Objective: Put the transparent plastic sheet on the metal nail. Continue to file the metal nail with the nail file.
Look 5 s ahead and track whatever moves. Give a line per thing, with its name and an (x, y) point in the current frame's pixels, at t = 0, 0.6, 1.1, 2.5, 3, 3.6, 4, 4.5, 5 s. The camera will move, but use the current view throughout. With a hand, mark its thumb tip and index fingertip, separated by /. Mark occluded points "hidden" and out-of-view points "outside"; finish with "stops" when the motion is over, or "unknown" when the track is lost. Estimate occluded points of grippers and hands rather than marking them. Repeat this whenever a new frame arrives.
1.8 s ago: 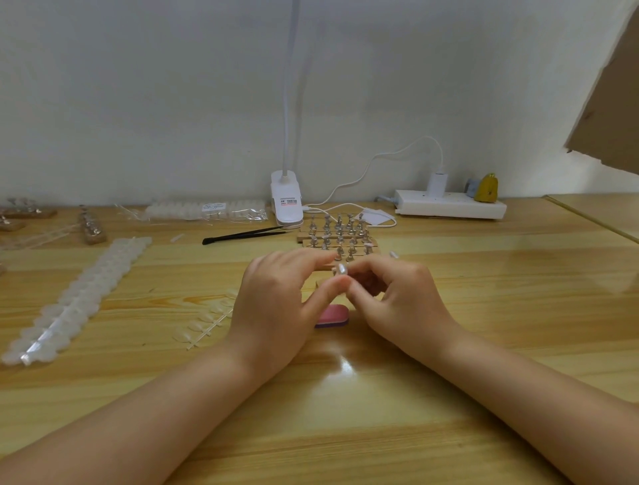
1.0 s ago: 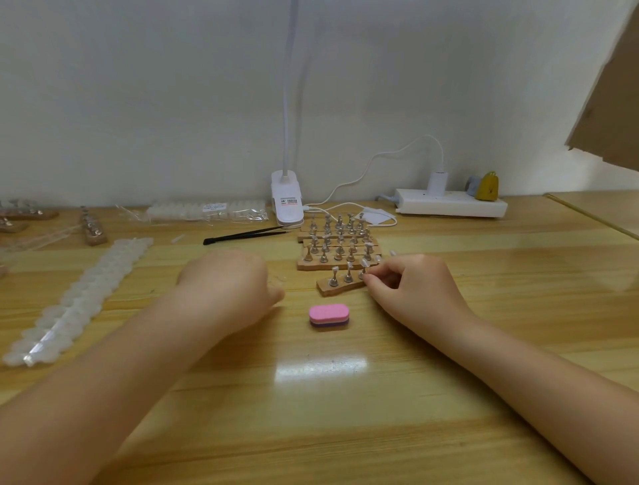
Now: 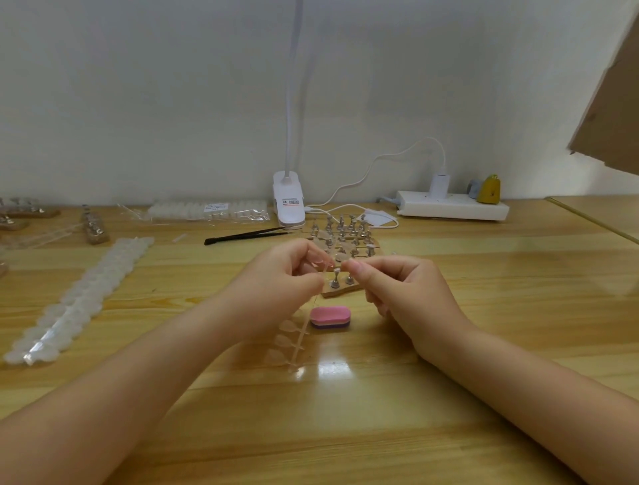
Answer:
pink and purple nail buffer: (330, 317) (330, 317) (330, 317) (330, 317) (327, 257) (341, 271) (334, 269) (349, 268) (333, 260)
clear plastic sprue of nail tips: (300, 325) (278, 344) hidden (205, 329) stops
clear plastic nail tip: (340, 262) (340, 264) (341, 269) (352, 270) (357, 263) stops
left hand: (323, 278)/(339, 265) (334, 257)/(340, 263) (333, 260)/(335, 268) (365, 299)/(342, 284) (327, 261)/(325, 247) (335, 277)/(344, 261) (323, 278)/(333, 256) (339, 276)/(351, 252) (317, 269)/(344, 253)
right hand: (347, 263)/(343, 273) (343, 267)/(343, 275) (342, 272)/(346, 280) (349, 274)/(353, 282) (358, 267)/(353, 269) (356, 274)/(353, 276) (358, 268)/(352, 269) (358, 270)/(353, 269) (361, 271)/(365, 277)

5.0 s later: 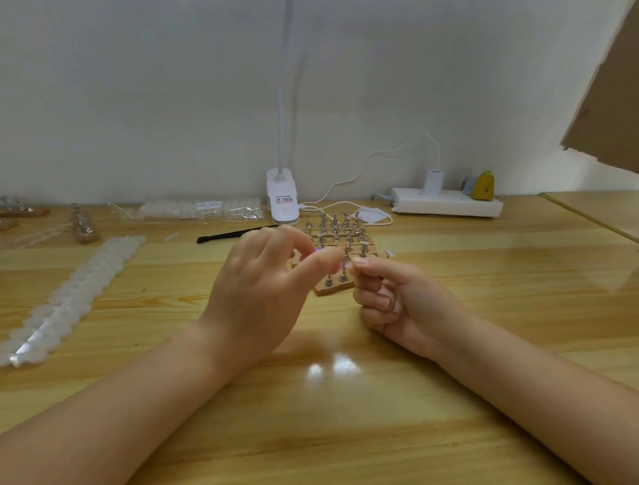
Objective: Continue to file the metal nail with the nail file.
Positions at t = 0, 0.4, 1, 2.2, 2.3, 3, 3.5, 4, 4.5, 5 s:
pink and purple nail buffer: (324, 257) (346, 270) (349, 275) (332, 265) (338, 260) (341, 258) (330, 269) (338, 253) (326, 268) (345, 268)
left hand: (309, 266)/(336, 250) (330, 265)/(362, 260) (327, 268)/(348, 255) (318, 263)/(332, 244) (331, 262)/(339, 239) (338, 264)/(338, 240) (329, 272)/(329, 256) (333, 265)/(335, 239) (326, 272)/(328, 254) (339, 273)/(343, 254)
right hand: (353, 268)/(357, 275) (349, 273)/(349, 280) (352, 276)/(352, 281) (352, 266)/(351, 268) stops

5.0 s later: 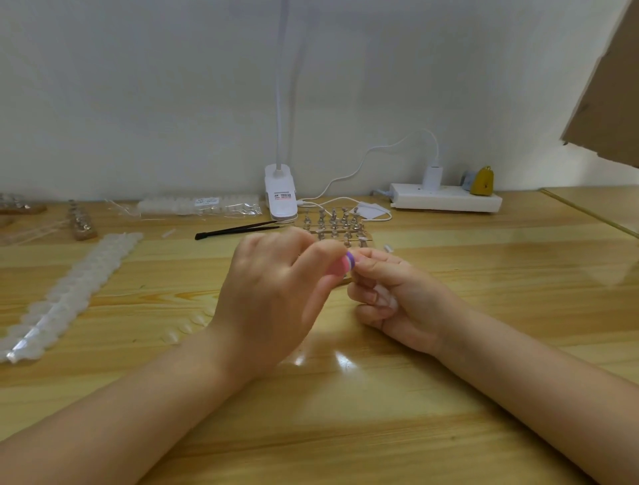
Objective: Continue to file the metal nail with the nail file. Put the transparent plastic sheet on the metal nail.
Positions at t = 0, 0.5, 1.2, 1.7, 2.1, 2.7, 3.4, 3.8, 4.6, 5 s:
pink and purple nail buffer: (342, 263) (329, 260) (337, 250) (331, 266) (337, 256) (333, 258) (334, 253) (325, 303) (322, 308) (315, 300)
clear plastic nail tip: (346, 257) (346, 258) (347, 256) (345, 256) (345, 257) (346, 258) (346, 257) (348, 255) (332, 273) (342, 260)
left hand: (337, 268)/(341, 249) (326, 257)/(324, 251) (334, 259)/(338, 235) (331, 271)/(335, 250) (337, 260)/(335, 242) (329, 261)/(333, 243) (331, 262)/(331, 244) (344, 299)/(337, 291) (340, 277)/(321, 280) (332, 285)/(313, 280)
right hand: (348, 259)/(345, 263) (348, 259)/(349, 267) (348, 260)/(347, 261) (350, 258)/(347, 260) (349, 259)/(347, 263) (348, 260)/(351, 266) (348, 262)/(349, 263) (349, 249)/(348, 263) (332, 278)/(324, 286) (341, 262)/(333, 269)

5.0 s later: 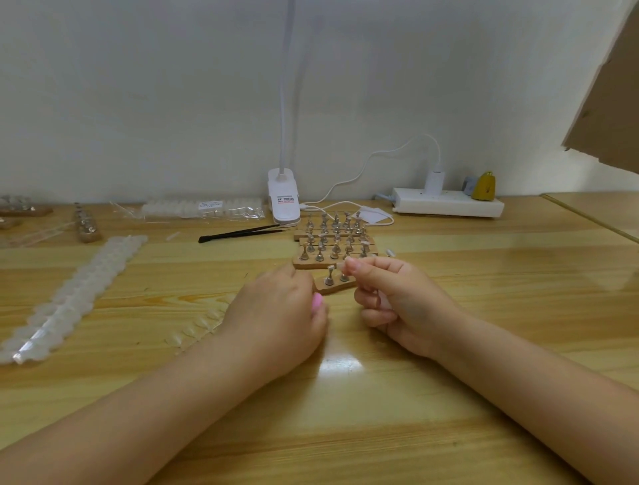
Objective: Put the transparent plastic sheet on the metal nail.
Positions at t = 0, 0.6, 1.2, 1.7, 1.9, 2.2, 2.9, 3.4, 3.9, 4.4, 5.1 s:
pink and purple nail buffer: (318, 304) (326, 260) (326, 257) (332, 269) (353, 273) (348, 278) (336, 315) stops
clear plastic nail tip: (344, 264) (346, 265) (344, 265) (347, 266) (346, 266) (345, 265) (341, 265) (338, 266) (334, 267) (331, 268) (336, 273)
left hand: (334, 289)/(316, 284) (329, 264)/(328, 251) (324, 259)/(327, 241) (330, 270)/(327, 254) (349, 276)/(347, 258) (346, 279)/(346, 265) (339, 281)/(346, 262) (313, 270)/(314, 259) (318, 274)/(316, 267) (327, 273)/(324, 269) (337, 278)/(338, 267)
right hand: (344, 267)/(336, 272) (349, 266)/(343, 271) (349, 266)/(341, 272) (350, 268)/(347, 275) (349, 268)/(348, 275) (349, 269)/(347, 276) (342, 266)/(335, 285) (353, 264)/(357, 281) (338, 269)/(339, 271) (342, 282)/(341, 281) (343, 281)/(336, 277)

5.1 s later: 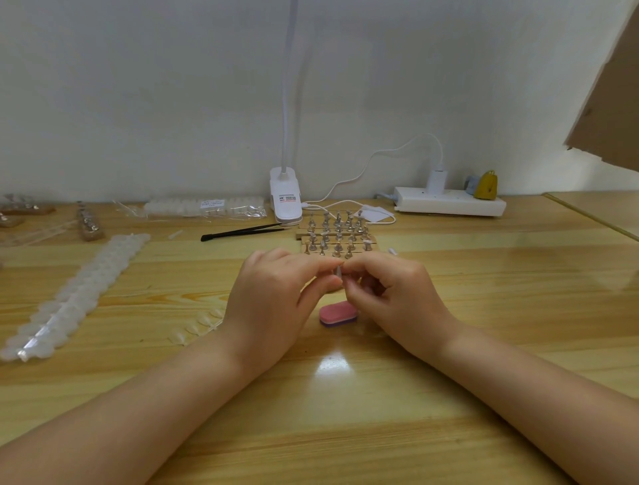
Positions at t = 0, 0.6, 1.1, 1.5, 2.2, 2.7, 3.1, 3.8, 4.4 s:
clear plastic sprue of nail tips: (200, 324) (200, 324) (268, 291) (318, 267) (314, 262) (310, 259) hidden hidden hidden
clear plastic nail tip: (338, 271) (349, 265) (351, 264) (351, 263) (349, 262) (349, 262) (349, 262) (349, 262) hidden
clear plastic nail tip: hidden hidden hidden hidden hidden (335, 264) (343, 264) (346, 267) (348, 258)
left hand: (340, 276)/(341, 266) (293, 258)/(291, 227) (261, 269)/(255, 289) (298, 267)/(310, 261) (283, 281)/(313, 253) (328, 258)/(314, 226) (318, 267)/(325, 266) (320, 252)/(322, 241) (356, 287)/(345, 273)
right hand: (346, 279)/(338, 276) (345, 271)/(345, 273) (348, 274)/(347, 275) (348, 276)/(346, 274) (350, 270)/(358, 294) (339, 266)/(338, 275) (339, 261)/(340, 274) (344, 270)/(348, 274) (347, 259)/(348, 276)

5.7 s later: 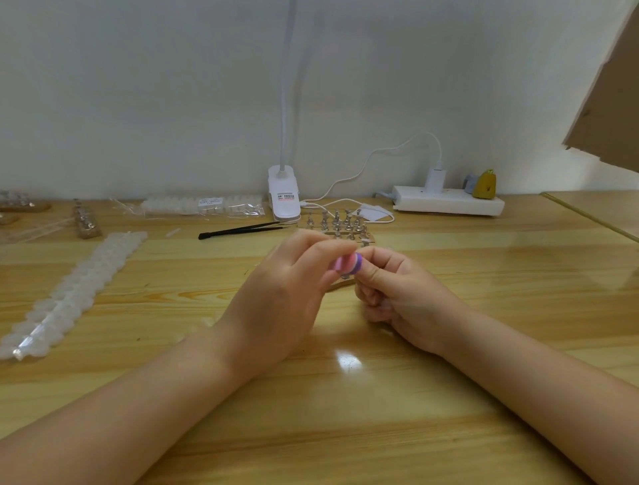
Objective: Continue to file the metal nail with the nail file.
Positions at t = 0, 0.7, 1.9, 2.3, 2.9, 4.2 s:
pink and purple nail buffer: (347, 263) (341, 265) (357, 266) (348, 272) (342, 268) (329, 259)
left hand: (336, 271)/(346, 244) (332, 272)/(345, 247) (354, 270)/(356, 252) (344, 275)/(352, 257) (334, 275)/(344, 254) (315, 269)/(324, 255)

